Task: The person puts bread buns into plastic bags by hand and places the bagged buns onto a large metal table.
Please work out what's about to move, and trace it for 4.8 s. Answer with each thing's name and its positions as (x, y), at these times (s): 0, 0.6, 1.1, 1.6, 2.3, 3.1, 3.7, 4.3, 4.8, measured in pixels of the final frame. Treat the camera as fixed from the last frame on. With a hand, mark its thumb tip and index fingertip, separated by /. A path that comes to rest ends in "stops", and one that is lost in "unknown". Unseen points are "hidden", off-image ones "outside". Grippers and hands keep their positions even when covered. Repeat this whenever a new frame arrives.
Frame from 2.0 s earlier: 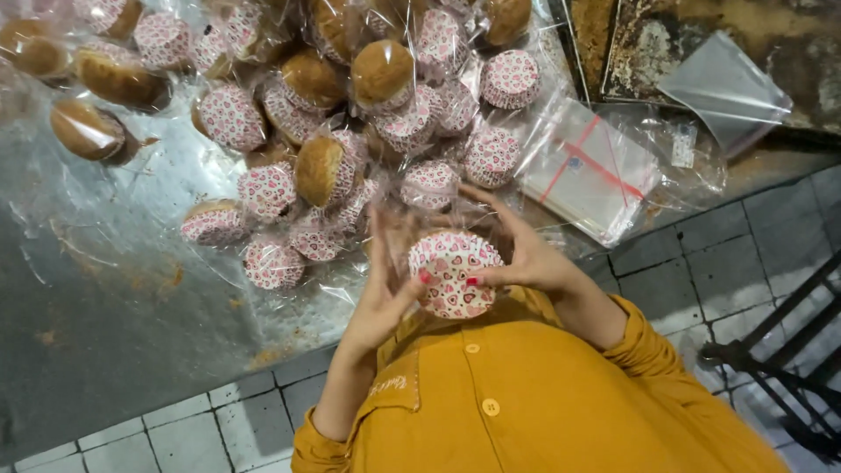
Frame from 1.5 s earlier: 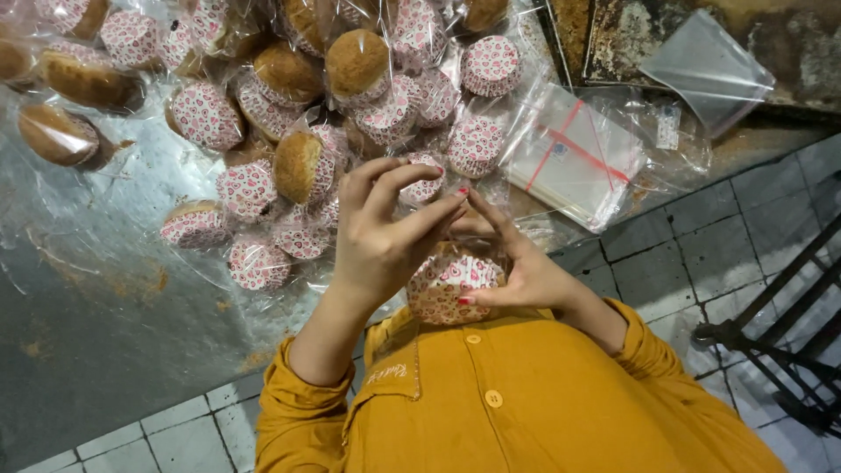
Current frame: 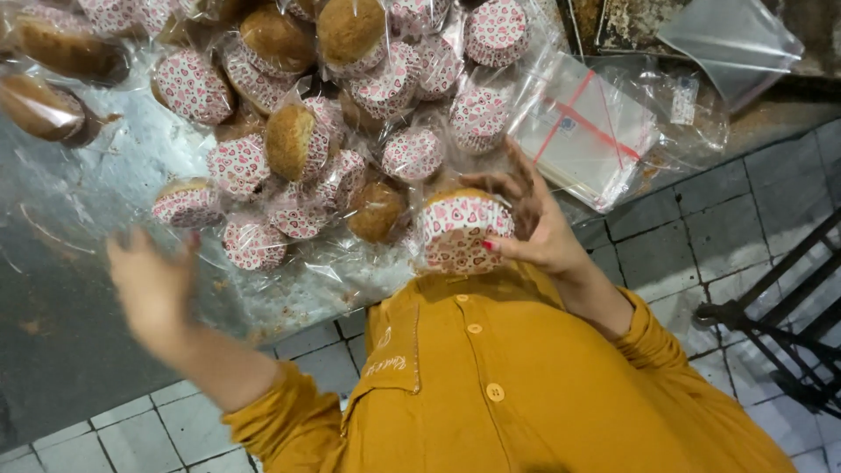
bagged bun in heart-patterned paper cup: (465, 231) (452, 213) (441, 138) (441, 205) (400, 223) (258, 171) (64, 100) stops
bagged bun in heart-patterned paper cup: (300, 139) (300, 139) (300, 139) (300, 139) (300, 139) (388, 199) (430, 224) (455, 270) (454, 236)
left hand: (181, 225)/(149, 200) (415, 197)/(430, 182) (365, 200)/(415, 202) (413, 217)/(398, 182) (407, 245)/(395, 190) (383, 222)/(366, 159) (395, 245)/(373, 195) (461, 197)/(463, 184) (108, 129)/(110, 92)
right hand: (486, 239)/(509, 141) (517, 182)/(497, 170) (541, 171)/(508, 174) (482, 205)/(479, 173) (462, 215)/(464, 205) (402, 229)/(375, 161) (465, 273)/(450, 152) (469, 303)/(473, 179) (473, 260)/(498, 142)

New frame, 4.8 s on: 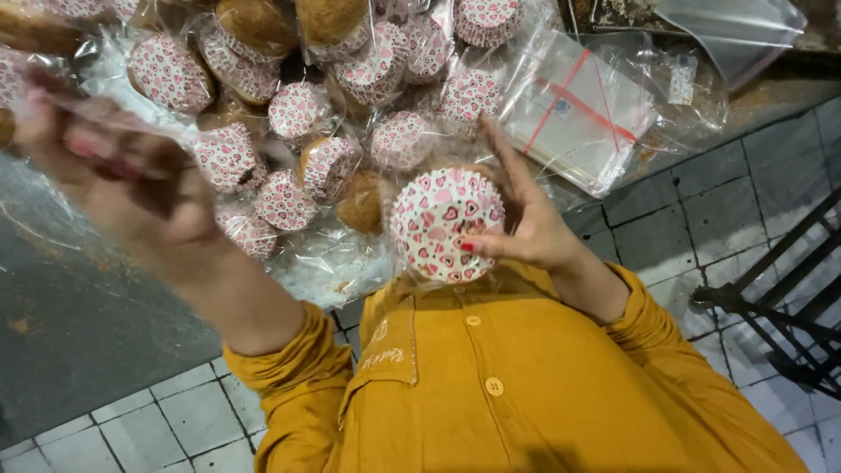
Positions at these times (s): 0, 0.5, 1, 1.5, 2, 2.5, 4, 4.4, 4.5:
bagged bun in heart-patterned paper cup: (447, 223) (458, 202) (425, 181) (432, 127) (440, 199) (429, 226) hidden hidden hidden
bagged bun in heart-patterned paper cup: (402, 141) (402, 141) (402, 141) (402, 141) (402, 141) (402, 141) (429, 216) (426, 267) (436, 267)
left hand: (69, 117)/(69, 77) (414, 178)/(427, 157) (375, 189)/(372, 192) (394, 210)/(394, 194) (409, 205)/(390, 170) (429, 255)/(431, 180) (387, 236)/(339, 159) (442, 184)/(432, 150) (447, 183)/(429, 149)
right hand: (466, 248)/(490, 123) (501, 179)/(492, 124) (500, 168)/(492, 159) (525, 170)/(504, 162) (475, 190)/(478, 159) (449, 214)/(447, 208) (448, 245)/(464, 128) (452, 295)/(443, 158) (455, 308)/(444, 158)

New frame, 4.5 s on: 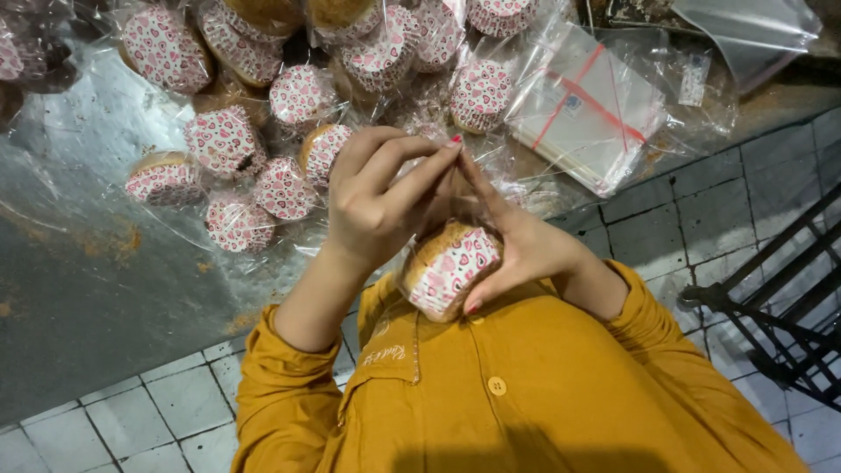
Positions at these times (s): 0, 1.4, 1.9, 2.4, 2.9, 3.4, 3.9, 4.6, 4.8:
bagged bun in heart-patterned paper cup: (451, 269) (476, 203) (465, 188) (438, 143) (447, 136) (454, 190) (443, 186) (312, 152) (64, 86)
left hand: (461, 180)/(445, 144) (124, 222)/(80, 206) (422, 166)/(433, 144) (364, 153)/(380, 139) (365, 152)/(391, 150) (416, 204)/(409, 174) (405, 194)/(388, 156) (303, 175)/(307, 165) (145, 134)/(119, 113)
right hand: (462, 308)/(460, 153) (477, 213)/(533, 101) (516, 163)/(504, 111) (508, 137)/(497, 131) (531, 131)/(514, 125) (511, 188)/(505, 166) (475, 181)/(479, 153) (487, 104)/(531, 86) (452, 107)/(513, 61)

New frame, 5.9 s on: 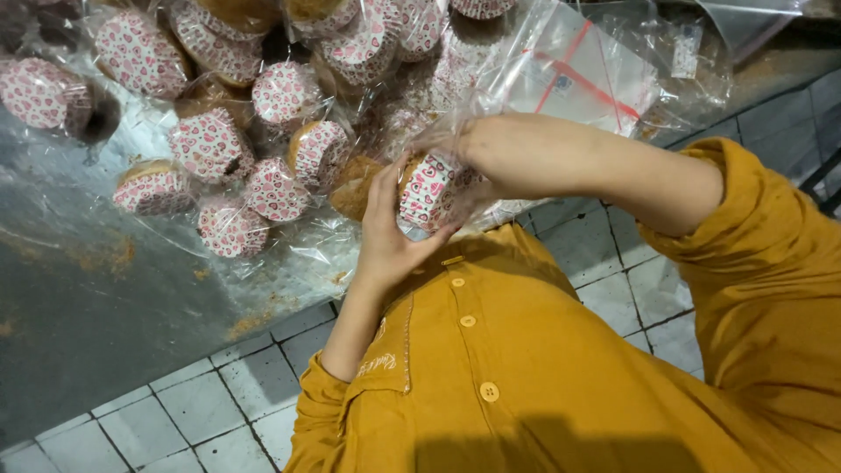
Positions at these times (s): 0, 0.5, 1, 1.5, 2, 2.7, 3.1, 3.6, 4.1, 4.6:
bagged bun in heart-patterned paper cup: (436, 191) (426, 209) (435, 212) (448, 281) (445, 277) (434, 269) (453, 197) (428, 179) (425, 178) (436, 95)
left hand: (452, 228)/(407, 153) (445, 240)/(409, 169) (397, 222)/(373, 151) (443, 174)/(444, 161) (439, 158)/(444, 152) (370, 120)/(363, 115) (130, 170)/(58, 164) (393, 165)/(406, 139) (393, 173)/(400, 158) (380, 171)/(404, 163)
right hand: (472, 201)/(429, 143) (456, 216)/(449, 181) (454, 220)/(464, 117) (456, 271)/(449, 155) (465, 285)/(455, 149) (439, 277)/(437, 129) (462, 195)/(496, 89) (502, 140)/(480, 122) (478, 139)/(469, 124) (531, 128)/(497, 133)

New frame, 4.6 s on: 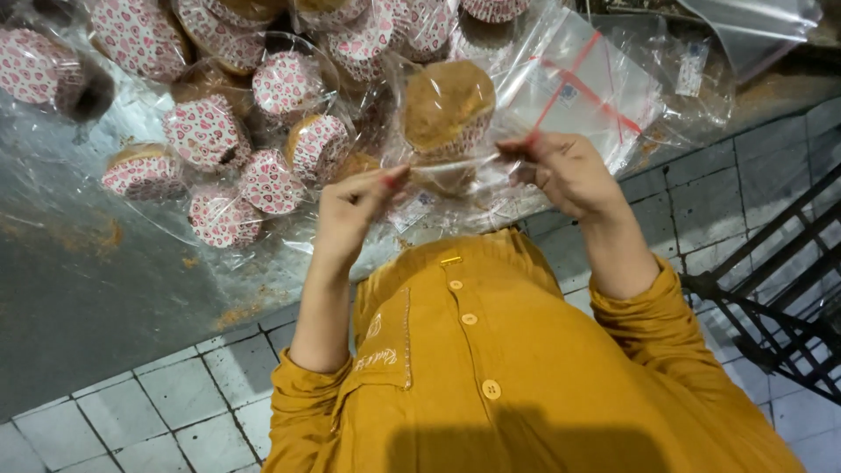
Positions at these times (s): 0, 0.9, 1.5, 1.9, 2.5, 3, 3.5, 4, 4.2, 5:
bagged bun in heart-patterned paper cup: (448, 109) (417, 217) outside hidden hidden hidden hidden hidden hidden hidden
bagged bun in heart-patterned paper cup: (364, 34) (364, 34) (367, 54) (447, 174) (462, 295) (467, 220) (442, 161) (449, 182) (443, 179) outside
bagged bun in heart-patterned paper cup: (324, 3) (324, 3) (324, 3) (324, 3) (324, 3) (324, 3) (324, 3) (324, 3) (324, 3) (349, 17)
left hand: (383, 176)/(407, 168) (415, 242)/(422, 173) (296, 171)/(264, 128) (391, 171)/(394, 156) (438, 150)/(438, 139) (308, 144)/(266, 115) (373, 163)/(386, 146) (409, 220)/(399, 180) (405, 191)/(392, 155) (174, 166)/(80, 138)
right hand: (538, 142)/(503, 144) (454, 194)/(446, 182) (364, 54)/(413, 35) (467, 170)/(491, 76) (438, 296)/(458, 155) (455, 207)/(512, 98) (516, 138)/(509, 129) (519, 206)/(510, 177) (488, 178)/(487, 148) (344, 43)/(399, 21)

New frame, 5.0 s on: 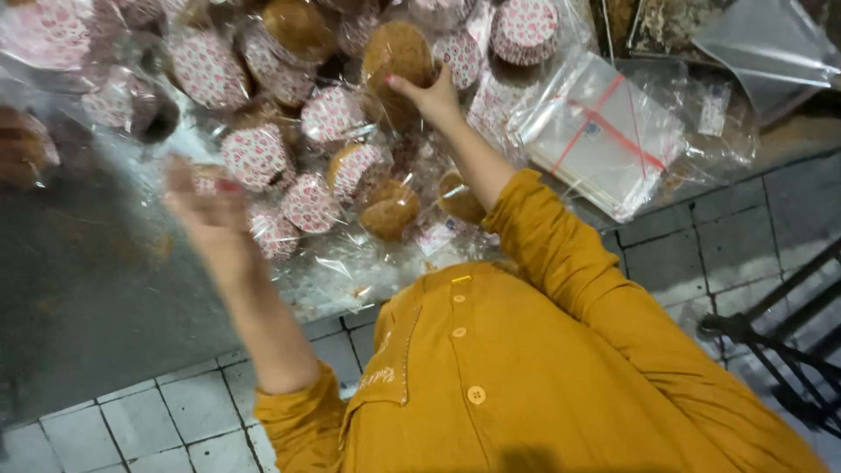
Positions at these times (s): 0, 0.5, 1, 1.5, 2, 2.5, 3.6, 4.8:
bagged bun in heart-patterned paper cup: (397, 58) (375, 73) (457, 151) (470, 318) (485, 332) (513, 235) (488, 162) (270, 155)
left hand: (234, 181)/(161, 154) (425, 113)/(354, 62) (414, 165)/(406, 127) (457, 220)/(457, 210) (490, 215)/(479, 194) (223, 197)/(157, 158) (431, 221)/(441, 221) (255, 209)/(241, 156)
right hand: (386, 79)/(435, 60) (422, 115)/(429, 99) (482, 181)/(505, 100) (505, 342)/(474, 192) (485, 349)/(490, 207) (499, 255)/(555, 135) (551, 223)/(546, 203) (430, 162)/(430, 132)

